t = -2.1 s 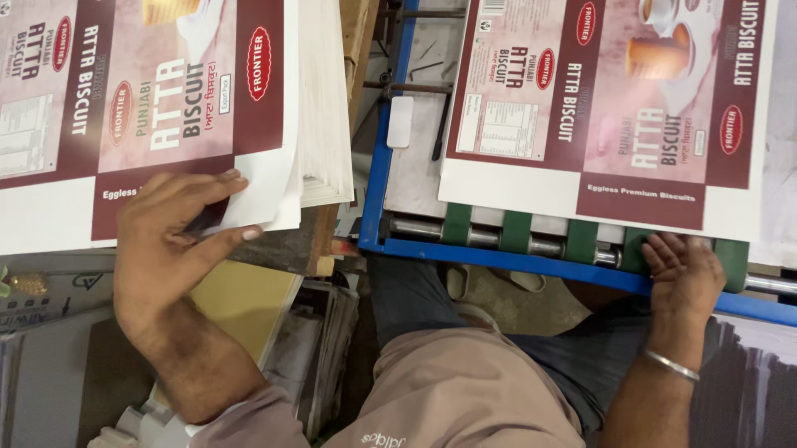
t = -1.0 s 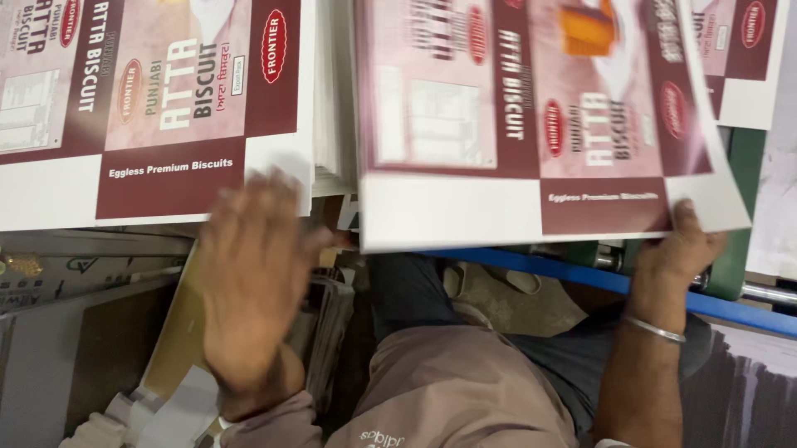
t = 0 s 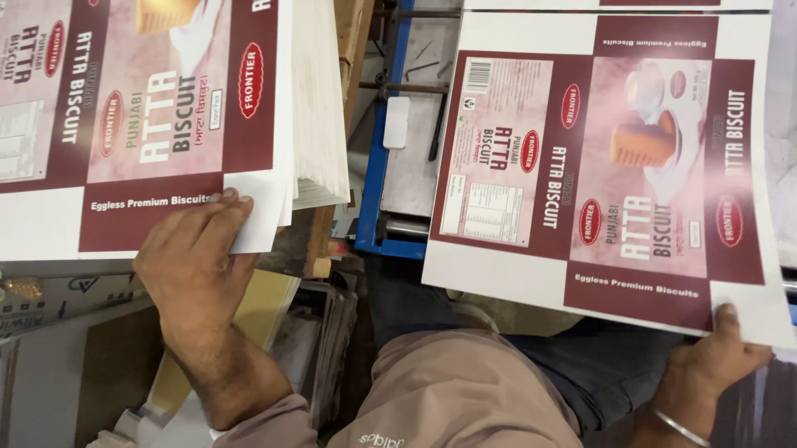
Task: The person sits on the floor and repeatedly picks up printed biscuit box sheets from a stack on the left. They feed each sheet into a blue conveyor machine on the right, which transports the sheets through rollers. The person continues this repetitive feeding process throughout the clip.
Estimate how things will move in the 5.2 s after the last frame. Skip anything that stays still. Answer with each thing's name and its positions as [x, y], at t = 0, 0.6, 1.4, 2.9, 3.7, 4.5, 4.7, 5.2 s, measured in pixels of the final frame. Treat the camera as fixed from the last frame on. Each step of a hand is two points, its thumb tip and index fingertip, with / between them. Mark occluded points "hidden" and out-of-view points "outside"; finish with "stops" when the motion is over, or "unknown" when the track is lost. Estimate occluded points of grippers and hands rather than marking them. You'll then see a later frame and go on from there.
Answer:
printed biscuit box sheet: [606, 168] [611, 104] [590, 51] hidden hidden hidden hidden hidden
printed biscuit box sheet: [124, 106] [120, 99] [169, 124] [592, 169] [625, 75] [625, 75] [625, 75] hidden
printed biscuit box sheet: hidden hidden outside [105, 99] [117, 95] [278, 119] [355, 127] [602, 95]
printed biscuit box sheet: hidden hidden hidden hidden hidden [7, 114] [7, 114] [93, 113]
left hand: [256, 231]/[243, 203] [259, 240]/[246, 198] [304, 230]/[288, 183] [218, 203]/[203, 177] [203, 223]/[196, 175] [429, 265]/[431, 214] [402, 312]/[386, 253] [232, 206]/[232, 184]
right hand: [729, 306]/[745, 290] [678, 241]/[672, 235] [488, 242]/[469, 204] [709, 304]/[729, 286] [641, 239]/[632, 231] [477, 230]/[466, 187] [560, 190]/[570, 161] [732, 220]/[757, 216]

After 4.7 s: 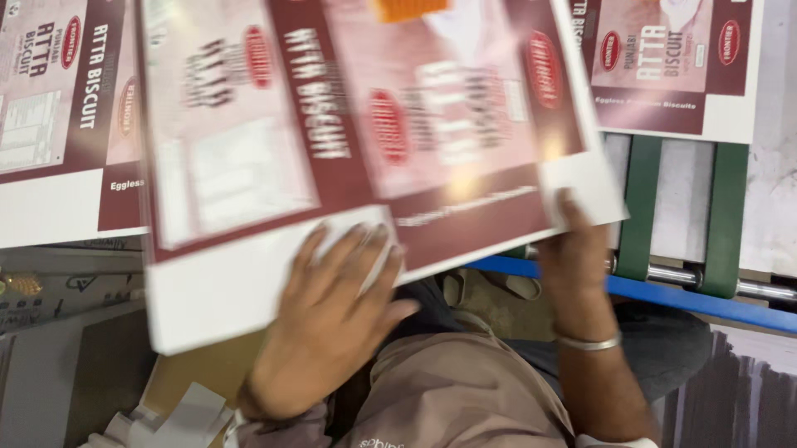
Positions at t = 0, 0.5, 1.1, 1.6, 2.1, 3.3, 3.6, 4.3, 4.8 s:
printed biscuit box sheet: [367, 131] [605, 107] [606, 178] [611, 132] [605, 95] hidden hidden hidden hidden
printed biscuit box sheet: [68, 106] [132, 109] [161, 103] [156, 106] [149, 102] [586, 108] [602, 145] [614, 132] [637, 60]
printed biscuit box sheet: hidden hidden hidden hidden hidden [130, 106] [139, 100] [148, 86] [152, 72]
left hand: [411, 309]/[397, 251] [247, 205]/[248, 183] [245, 204]/[251, 188] [254, 206]/[254, 189] [231, 235]/[235, 187] [268, 197]/[265, 166] [262, 195]/[268, 169] [260, 207]/[261, 189] [253, 219]/[244, 176]
right hand: [565, 195]/[574, 168] [734, 229]/[759, 225] [729, 322]/[746, 301] [716, 246]/[718, 241] [646, 241]/[634, 233] [732, 233]/[756, 233] [730, 293]/[746, 281] [746, 274]/[757, 278] [662, 256]/[652, 246]

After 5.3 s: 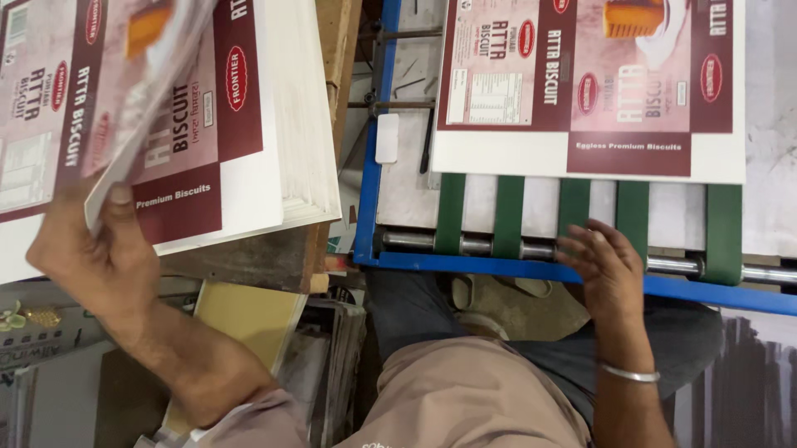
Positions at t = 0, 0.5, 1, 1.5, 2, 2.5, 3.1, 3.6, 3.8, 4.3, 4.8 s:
printed biscuit box sheet: [106, 100] [309, 140] [587, 100] [593, 170] [594, 126] [557, 9] stops
printed biscuit box sheet: [205, 124] [205, 124] [205, 124] [129, 116] [127, 116] [111, 126] [103, 120] [96, 120] [109, 109] [104, 113] [80, 114]
left hand: [132, 198]/[127, 178] [438, 308]/[423, 248] [251, 204]/[248, 173] [247, 210]/[246, 192] [247, 218]/[246, 195] [256, 238]/[242, 201] [239, 228]/[230, 195] [236, 229]/[215, 194] [237, 232]/[218, 189] [196, 214]/[188, 182] [137, 182]/[123, 156]
right hand: [597, 233]/[589, 219] [512, 204]/[517, 175] [739, 218]/[770, 213] [732, 315]/[752, 292] [738, 239]/[751, 239] [637, 279]/[649, 259] [672, 238]/[675, 248] [776, 299]/[784, 296] [719, 227]/[714, 231] [672, 319]/[690, 302] [563, 231]/[578, 223]

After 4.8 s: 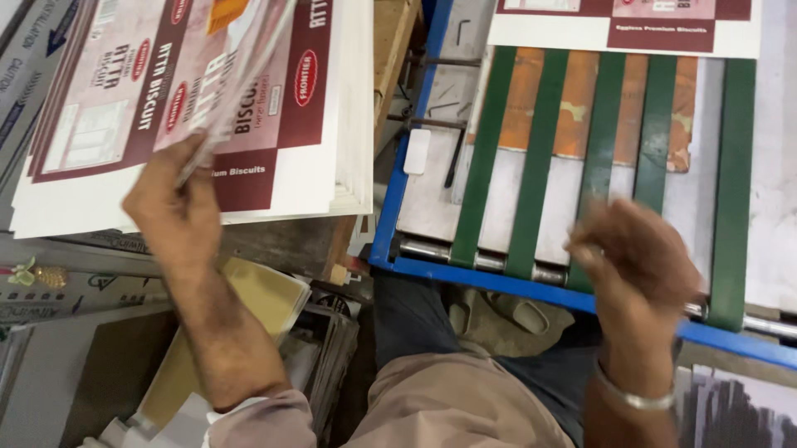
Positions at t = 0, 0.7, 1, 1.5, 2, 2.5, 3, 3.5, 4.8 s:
printed biscuit box sheet: [168, 87] [187, 100] [241, 107] [604, 99] [621, 70] [621, 35] [621, 35] hidden hidden
printed biscuit box sheet: [280, 112] [280, 112] [280, 112] [280, 112] [163, 120] [249, 112] [587, 100] [610, 132] [594, 11]
printed biscuit box sheet: hidden hidden hidden hidden hidden [79, 87] [79, 87] [204, 103] [389, 89]
left hand: [203, 154]/[195, 130] [259, 197]/[256, 165] [323, 190]/[303, 165] [341, 251]/[306, 204] [255, 289]/[255, 255] [351, 231]/[337, 192] [332, 218]/[309, 176] [306, 216]/[310, 192] [436, 280]/[423, 228]
right hand: [586, 245]/[601, 238] [705, 342]/[685, 329] [566, 288]/[519, 247] [695, 197]/[722, 204] [736, 111]/[759, 107] [538, 208]/[519, 184] [695, 208]/[723, 206] [717, 246]/[732, 250] [577, 202]/[590, 179]

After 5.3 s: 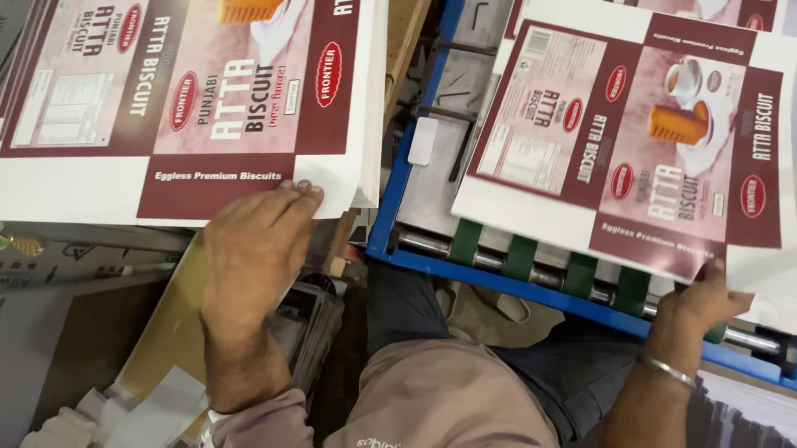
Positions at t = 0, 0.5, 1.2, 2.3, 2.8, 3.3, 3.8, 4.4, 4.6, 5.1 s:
printed biscuit box sheet: [629, 134] [639, 194] [717, 112] [717, 112] [717, 112] [717, 112] hidden hidden hidden hidden
printed biscuit box sheet: [187, 85] [200, 77] [205, 69] [515, 135] [650, 153] [620, 210] [633, 157] [643, 104] stops
printed biscuit box sheet: hidden hidden hidden [166, 85] [197, 84] [204, 84] [199, 90] [163, 92] [303, 128] [571, 115]
left hand: [309, 218]/[316, 187] [311, 213]/[294, 177] [270, 216]/[281, 174] [376, 264]/[355, 222] [308, 209]/[297, 167] [293, 199]/[290, 180] [299, 202]/[290, 182] [255, 205]/[251, 153] [442, 261]/[457, 213] [337, 214]/[314, 160]
right hand: [712, 262]/[734, 255] [698, 334]/[716, 329] [675, 280]/[667, 275] [664, 228]/[683, 210] [747, 299]/[776, 308] [722, 358]/[739, 344] [708, 288]/[710, 282] [586, 247]/[572, 227] [506, 268]/[488, 224] [689, 237]/[708, 225]

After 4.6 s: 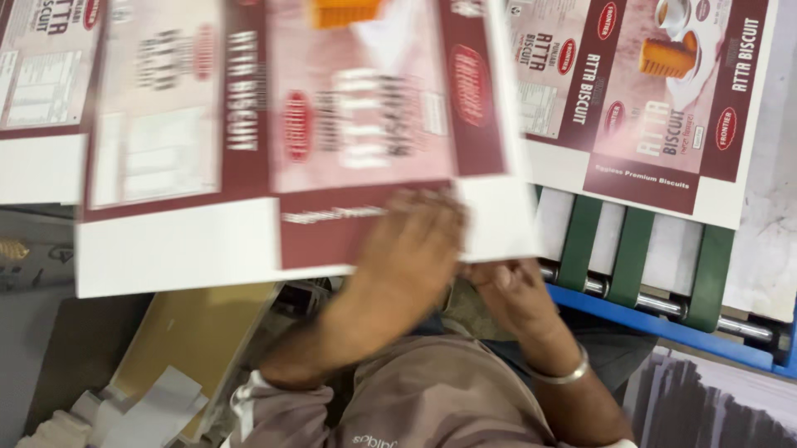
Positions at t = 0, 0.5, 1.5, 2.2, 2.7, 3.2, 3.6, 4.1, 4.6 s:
printed biscuit box sheet: [299, 118] [562, 107] [623, 205] [642, 135] [673, 86] stops
printed biscuit box sheet: [44, 87] [44, 87] [188, 70] [176, 73] [160, 64] [369, 102] [600, 111] [618, 180] [609, 191]
printed biscuit box sheet: hidden hidden hidden hidden [287, 115] [287, 115] [287, 115] [163, 68] [174, 70]
left hand: [439, 254]/[452, 206] [334, 210]/[310, 157] [290, 189]/[291, 166] [293, 196]/[283, 170] [204, 168]/[202, 131] [466, 293]/[454, 230] [302, 182]/[293, 144] [279, 198]/[278, 155] [270, 187]/[276, 161]
right hand: [502, 259]/[483, 216] [681, 225]/[699, 213] [702, 352]/[716, 341] [680, 279]/[670, 271] [608, 258]/[598, 247] [540, 211]/[541, 187] [713, 239]/[742, 232] [719, 319]/[744, 318] [711, 324]/[736, 317]

